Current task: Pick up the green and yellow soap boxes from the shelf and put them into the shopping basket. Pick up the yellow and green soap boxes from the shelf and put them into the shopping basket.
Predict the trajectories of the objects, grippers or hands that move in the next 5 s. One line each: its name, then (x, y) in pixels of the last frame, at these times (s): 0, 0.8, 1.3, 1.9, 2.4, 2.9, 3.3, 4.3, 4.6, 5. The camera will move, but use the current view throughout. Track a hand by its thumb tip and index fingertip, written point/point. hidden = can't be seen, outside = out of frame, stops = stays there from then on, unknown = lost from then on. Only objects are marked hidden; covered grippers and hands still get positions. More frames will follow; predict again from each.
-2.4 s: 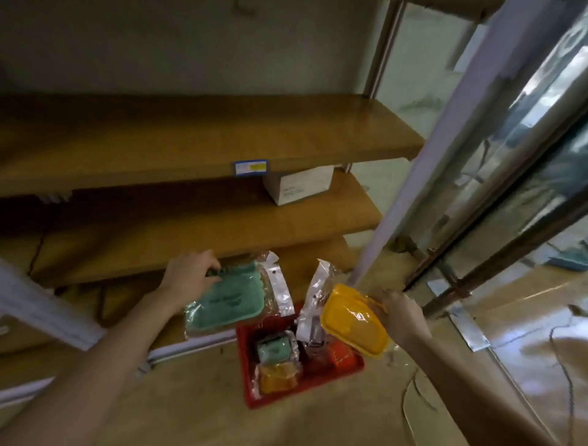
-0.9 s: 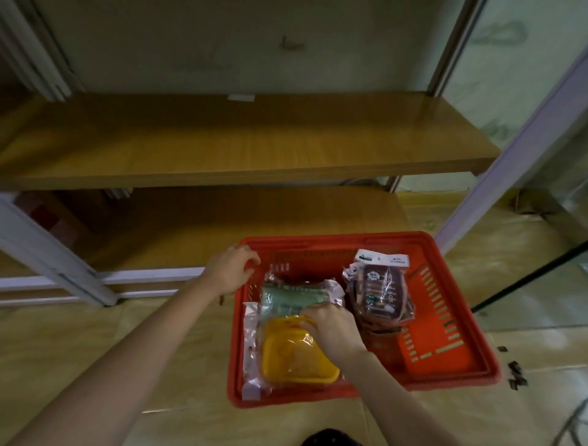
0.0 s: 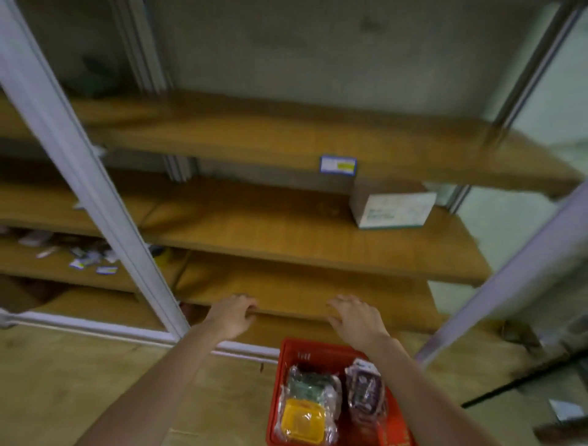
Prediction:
green soap box in clear wrapper: (92, 79) (92, 79) (92, 79) (80, 74) (58, 86) outside outside outside outside (173, 388)
yellow duck soap box in clear wrapper: hidden outside outside outside outside outside outside outside outside (130, 270)
left hand: (257, 311)/(260, 305) outside outside outside outside outside outside outside outside (150, 248)/(162, 248)
right hand: (329, 313)/(324, 294) (14, 161)/(16, 142) outside (52, 48)/(61, 35) (19, 54)/(22, 57) outside outside outside outside (178, 357)/(185, 336)

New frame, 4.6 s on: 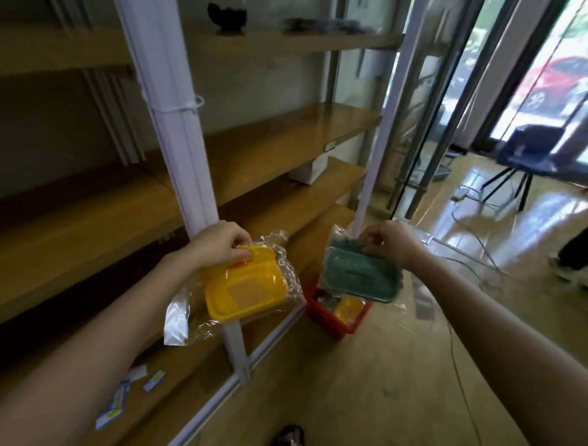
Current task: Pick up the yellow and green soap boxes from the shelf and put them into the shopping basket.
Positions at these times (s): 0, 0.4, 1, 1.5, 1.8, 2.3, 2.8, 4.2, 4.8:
yellow duck soap box in clear wrapper: (349, 310) (349, 310) (349, 310) hidden hidden hidden hidden (349, 305) (354, 265)
green soap box in clear wrapper: (361, 271) (415, 223) (426, 204) (387, 229) (364, 253) (337, 276) (328, 289) (331, 288) hidden
yellow duck soap box in clear wrapper: (244, 284) (327, 244) (374, 241) (366, 271) (357, 292) (352, 297) (353, 297) (371, 270) (378, 231)
left hand: (255, 252)/(254, 250) (335, 221)/(333, 220) (371, 223)/(368, 223) (361, 257)/(357, 256) (352, 281)/(349, 280) (348, 290)/(339, 285) (338, 304)/(336, 304) (341, 298)/(336, 295) (341, 254)/(338, 256)
right hand: (363, 248)/(359, 244) (419, 205)/(410, 205) (422, 191)/(419, 196) (384, 222)/(382, 224) (363, 246)/(358, 246) (330, 271)/(325, 269) (325, 282)/(317, 283) (367, 262)/(365, 260) (369, 223)/(365, 222)

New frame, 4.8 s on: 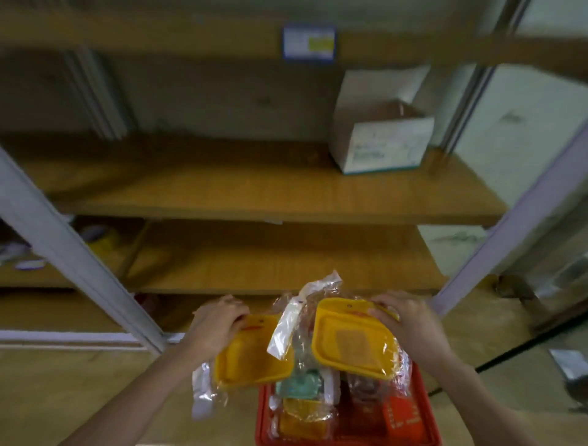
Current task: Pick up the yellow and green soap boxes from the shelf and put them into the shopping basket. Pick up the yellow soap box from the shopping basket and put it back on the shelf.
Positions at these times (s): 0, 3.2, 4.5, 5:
yellow duck soap box in clear wrapper: (254, 352) outside outside outside
yellow duck soap box in clear wrapper: (356, 338) outside outside outside
left hand: (252, 312)/(255, 311) outside (264, 232)/(271, 211) (277, 351)/(279, 352)
right hand: (369, 307)/(368, 299) outside (370, 256)/(355, 231) (318, 387)/(311, 375)

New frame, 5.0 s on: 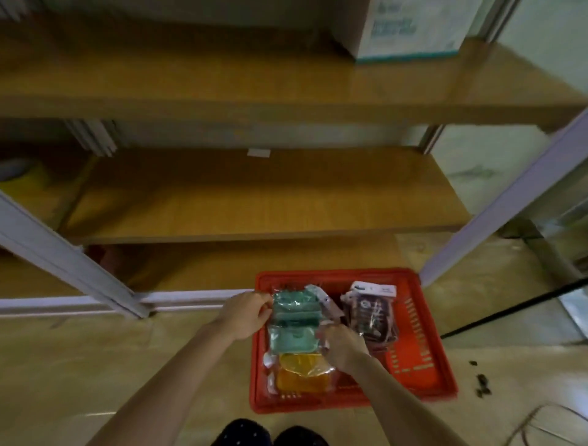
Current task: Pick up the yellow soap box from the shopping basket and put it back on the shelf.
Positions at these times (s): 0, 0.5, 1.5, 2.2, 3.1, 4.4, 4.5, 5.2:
yellow duck soap box in clear wrapper: (304, 372) (301, 375) (376, 357) (376, 353) hidden hidden hidden outside
yellow duck soap box in clear wrapper: hidden hidden (311, 371) (312, 375) (127, 172) outside outside outside
left hand: (271, 307)/(274, 308) (278, 339)/(281, 338) (292, 360)/(318, 346) (306, 355)/(304, 358) outside/(118, 22) unknown
right hand: (323, 345)/(313, 332) (315, 362)/(309, 358) (400, 351)/(402, 346) (397, 345)/(399, 342) outside unknown

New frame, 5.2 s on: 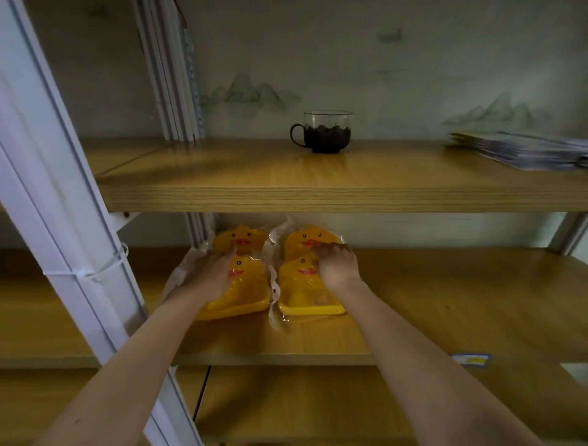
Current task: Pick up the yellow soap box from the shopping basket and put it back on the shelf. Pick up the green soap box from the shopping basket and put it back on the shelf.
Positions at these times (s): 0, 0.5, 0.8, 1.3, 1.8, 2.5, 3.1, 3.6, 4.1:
left hand: (229, 267)/(236, 235) (307, 296)/(310, 280) (433, 402)/(426, 378) outside outside outside outside outside outside
right hand: (307, 262)/(312, 244) (398, 310)/(388, 277) (527, 427)/(500, 385) outside outside outside outside outside outside

